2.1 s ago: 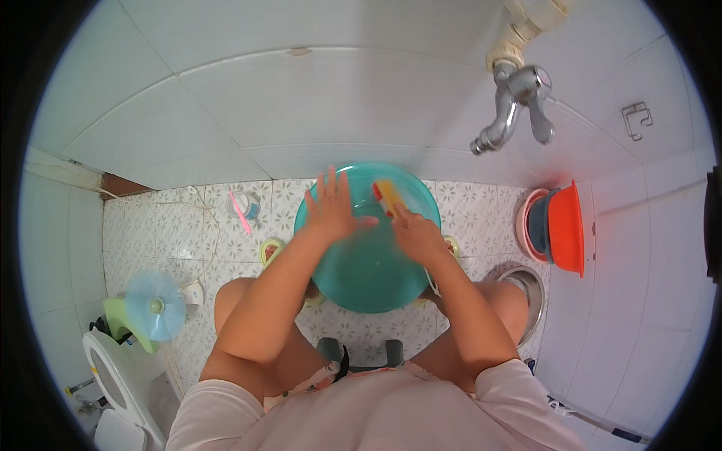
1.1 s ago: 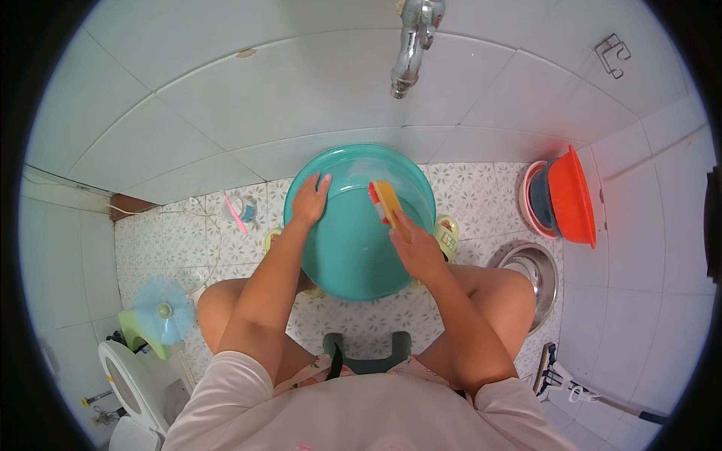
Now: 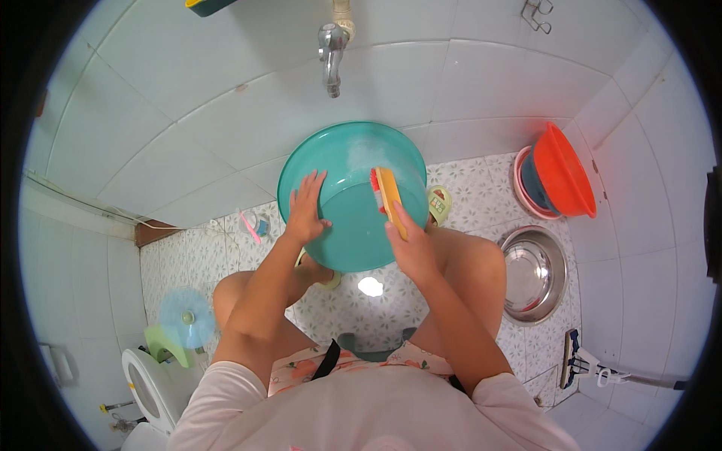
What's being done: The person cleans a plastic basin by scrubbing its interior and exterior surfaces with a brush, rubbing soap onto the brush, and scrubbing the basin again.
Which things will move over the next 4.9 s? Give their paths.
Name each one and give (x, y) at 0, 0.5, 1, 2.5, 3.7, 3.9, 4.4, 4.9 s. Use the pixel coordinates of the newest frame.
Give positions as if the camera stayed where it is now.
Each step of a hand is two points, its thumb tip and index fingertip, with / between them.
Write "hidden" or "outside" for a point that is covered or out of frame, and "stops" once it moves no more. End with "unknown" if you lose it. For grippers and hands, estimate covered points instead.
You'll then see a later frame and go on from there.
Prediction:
teal plastic basin: (353, 196) (350, 194) (350, 194) (348, 193) (353, 193) (352, 198) (351, 219) (340, 229)
yellow scrub brush with red bristles: (389, 198) (385, 201) (383, 192) (388, 188) (407, 192) (405, 200) (404, 225) (393, 229)
left hand: (329, 222)/(324, 171) (323, 225)/(323, 178) (347, 206)/(341, 158) (345, 198)/(333, 158) (366, 172)/(355, 150) (364, 190)/(354, 163) (354, 226)/(342, 195) (344, 229)/(331, 192)
right hand: (391, 221)/(398, 199) (386, 226)/(394, 203) (375, 214)/(389, 189) (371, 214)/(382, 183) (403, 202)/(412, 180) (401, 215)/(410, 191) (401, 235)/(408, 215) (393, 245)/(398, 224)

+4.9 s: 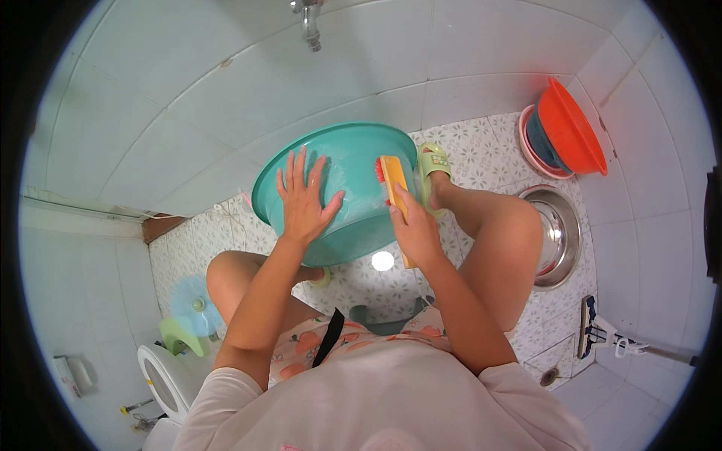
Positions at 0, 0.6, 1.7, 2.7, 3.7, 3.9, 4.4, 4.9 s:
teal plastic basin: (338, 193) (336, 197) (333, 195) (329, 193) (327, 185) (336, 179) (348, 184) (350, 177)
yellow scrub brush with red bristles: (394, 188) (385, 191) (392, 193) (370, 203) (378, 184) (388, 176) (387, 165) (363, 171)
left hand: (343, 192)/(325, 155) (337, 190)/(324, 155) (316, 182)/(322, 163) (320, 182)/(325, 161) (316, 160)/(314, 153) (307, 157)/(304, 155) (299, 170)/(297, 170) (298, 171)/(295, 173)
right hand: (396, 206)/(399, 183) (386, 217)/(389, 184) (382, 220)/(388, 183) (374, 236)/(380, 196) (380, 196)/(387, 174) (387, 198)/(395, 170) (387, 198)/(387, 169) (364, 204)/(366, 174)

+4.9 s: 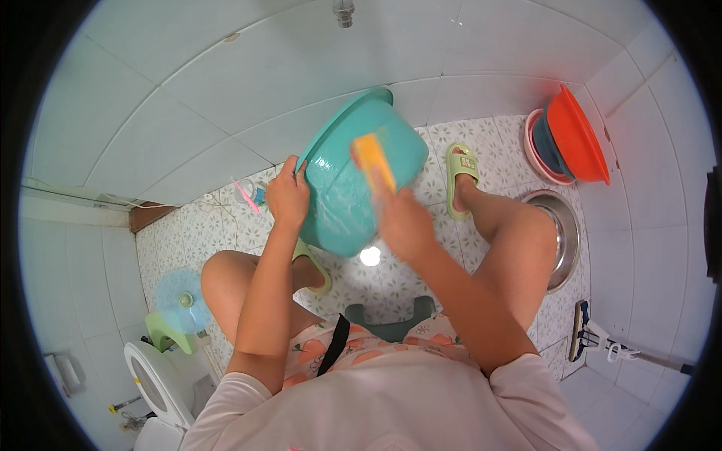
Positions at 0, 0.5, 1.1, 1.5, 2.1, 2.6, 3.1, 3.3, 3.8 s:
teal plastic basin: (357, 171) (352, 171) (359, 178) (357, 174) (357, 173) (360, 173) (361, 174) (363, 175) (357, 186)
yellow scrub brush with red bristles: (375, 166) (341, 201) (354, 161) (339, 184) (353, 169) (356, 161) (361, 151) (373, 153) (383, 147)
left hand: (300, 163)/(297, 164) (299, 166)/(296, 166) (315, 168)/(307, 171) (320, 167)/(312, 171) (314, 163)/(313, 175) (314, 162)/(313, 178) (322, 167)/(317, 178) (338, 178)/(325, 179) (344, 189)/(334, 185)
right hand: (374, 202)/(378, 169) (358, 227)/(353, 192) (360, 194)/(363, 159) (345, 217)/(346, 182) (359, 210)/(357, 174) (360, 207)/(356, 170) (365, 191)/(365, 155) (373, 190)/(379, 152) (383, 191)/(383, 155)

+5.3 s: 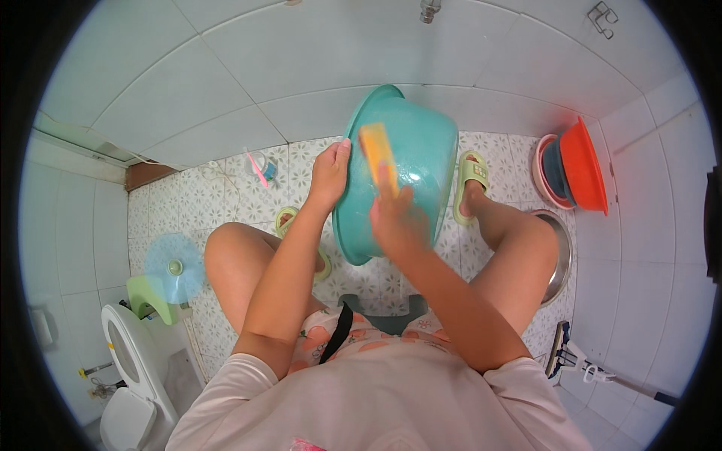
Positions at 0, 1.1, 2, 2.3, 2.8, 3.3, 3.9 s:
teal plastic basin: (395, 175) (385, 173) (379, 171) (385, 172) (378, 179) (386, 167) (388, 164)
yellow scrub brush with red bristles: (379, 158) (368, 213) (431, 171) (394, 180) (426, 163) (364, 188) (358, 192)
left hand: (343, 139)/(350, 151) (323, 138)/(329, 146) (325, 147)/(325, 145) (328, 147)/(328, 143) (331, 132)/(333, 140) (357, 139)/(348, 150) (340, 135)/(337, 153)
right hand: (374, 206)/(380, 168) (383, 246)/(384, 212) (409, 218)/(423, 184) (392, 224)/(397, 190) (419, 208)/(432, 169) (381, 226)/(369, 193) (371, 221)/(360, 190)

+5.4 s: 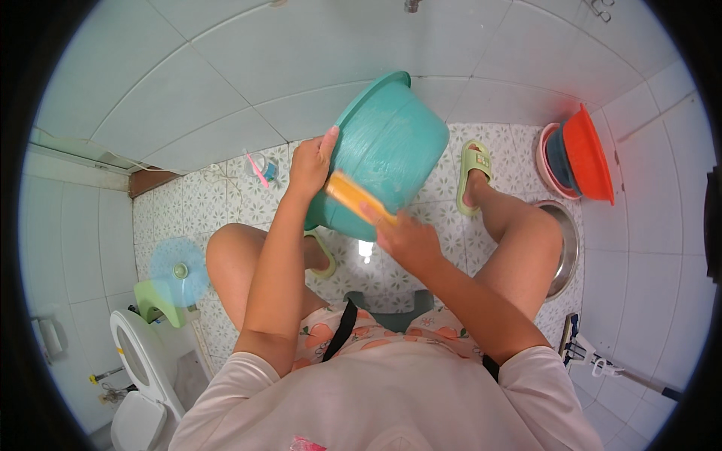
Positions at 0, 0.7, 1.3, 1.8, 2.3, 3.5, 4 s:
teal plastic basin: (379, 156) (379, 158) (367, 146) (375, 144) (376, 141) (403, 139) (402, 137)
yellow scrub brush with red bristles: (359, 200) (389, 150) (394, 136) (399, 125) (403, 118) (390, 135) (377, 162)
left hand: (337, 126)/(330, 147) (336, 128)/(331, 142) (317, 133)/(331, 125) (305, 132)/(316, 125) (309, 119)/(314, 110) (370, 148)/(360, 94) (337, 135)/(358, 94)
right hand: (383, 226)/(367, 199) (402, 192)/(398, 154) (401, 174)/(400, 139) (405, 162)/(404, 127) (411, 153)/(412, 120) (403, 167)/(398, 135) (396, 189)/(383, 155)

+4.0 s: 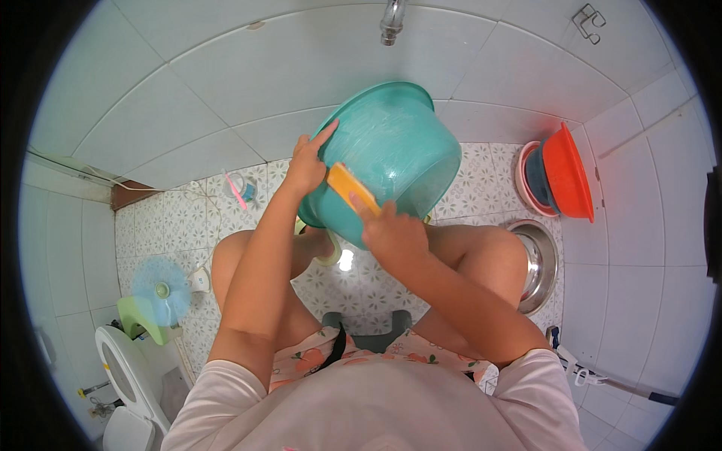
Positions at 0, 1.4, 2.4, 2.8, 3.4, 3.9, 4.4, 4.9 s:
teal plastic basin: (380, 165) (383, 161) (378, 157) (374, 153) (364, 151) stops
yellow scrub brush with red bristles: (354, 192) (395, 162) (407, 172) (420, 171) (414, 164) (390, 155) (425, 151) (429, 146)
left hand: (315, 161)/(337, 120) (325, 151)/(330, 118) (345, 133)/(348, 104) (366, 178)/(367, 112) (337, 104)/(331, 88) (368, 158)/(367, 106) (359, 168)/(360, 106) (360, 168)/(358, 106)
right hand: (373, 219)/(360, 186) (403, 201)/(399, 163) (407, 211)/(419, 173) (411, 199)/(430, 164) (404, 193)/(420, 162) (392, 185)/(401, 154) (410, 174)/(424, 148) (415, 164)/(428, 136)

